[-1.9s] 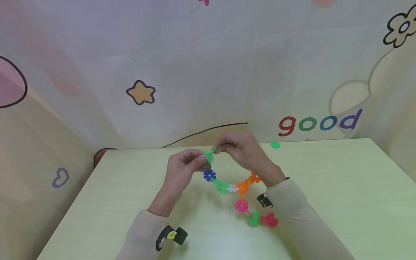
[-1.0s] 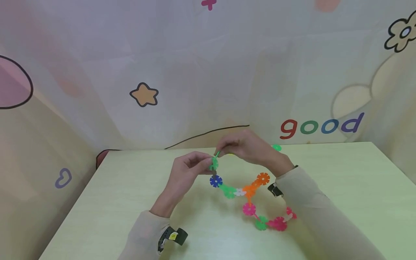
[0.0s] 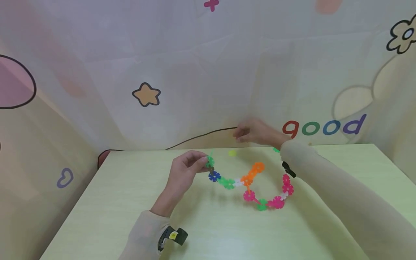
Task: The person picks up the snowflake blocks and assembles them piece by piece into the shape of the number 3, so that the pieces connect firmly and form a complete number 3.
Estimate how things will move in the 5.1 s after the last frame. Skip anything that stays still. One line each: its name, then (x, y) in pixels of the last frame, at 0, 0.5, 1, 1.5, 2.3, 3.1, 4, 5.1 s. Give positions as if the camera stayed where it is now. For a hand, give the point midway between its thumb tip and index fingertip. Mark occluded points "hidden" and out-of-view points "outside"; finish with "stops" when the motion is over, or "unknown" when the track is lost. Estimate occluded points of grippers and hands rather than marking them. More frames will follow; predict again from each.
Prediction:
yellow snowflake block: (233, 153) (231, 154) (232, 154) (235, 149) (226, 138) (218, 143) (214, 146) (215, 144)
right hand: (236, 139) (233, 149) (234, 154) (237, 146) (230, 137) (222, 139) (216, 145) (217, 143)

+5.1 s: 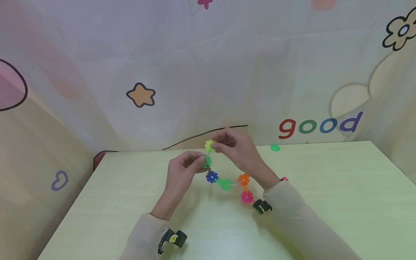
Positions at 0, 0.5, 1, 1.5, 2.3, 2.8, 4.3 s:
green snowflake block: (209, 153) (206, 163) stops
yellow snowflake block: (210, 145) (205, 155) stops
green snowflake block: (275, 148) (275, 148) (275, 148) (275, 148) (273, 149) (266, 143) (214, 148)
right hand: (214, 143) (209, 152) (243, 127) (273, 138) (272, 147) (267, 143) (219, 148)

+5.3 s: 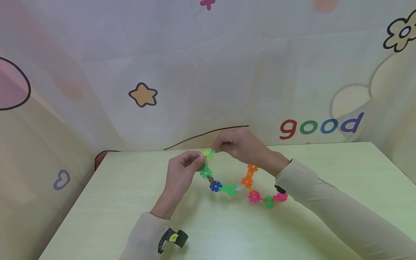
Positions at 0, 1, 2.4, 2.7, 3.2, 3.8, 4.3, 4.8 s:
multicolored snowflake block chain: (247, 182) (245, 180) (245, 179) (242, 177) (244, 169) (249, 168) stops
green snowflake block: (206, 165) (204, 162) (204, 162) (204, 159) hidden hidden (213, 155) (217, 158)
yellow snowflake block: (207, 155) (204, 154) (204, 154) (204, 152) (206, 147) (208, 152) (209, 157) (213, 163)
green snowflake block: (211, 153) (211, 149) (211, 150) (210, 148) (213, 146) (213, 154) (211, 160) (211, 167)
right hand: (217, 150) (280, 158) (281, 169) (283, 165) (283, 163) (281, 176) (272, 192) (267, 200)

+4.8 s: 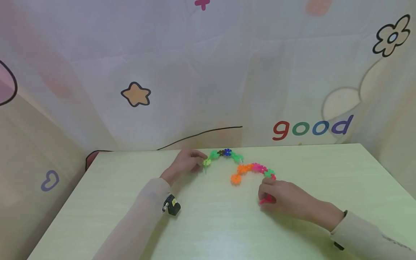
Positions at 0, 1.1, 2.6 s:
multicolored snowflake block chain: (244, 169) (244, 170) (244, 182)
green snowflake block: (211, 158) (210, 159) (232, 152)
yellow snowflake block: (207, 163) (207, 162) (226, 153)
green snowflake block: (205, 168) hidden (221, 154)
left hand: (207, 157) (208, 164) (220, 153)
right hand: (260, 200) (261, 166) (259, 194)

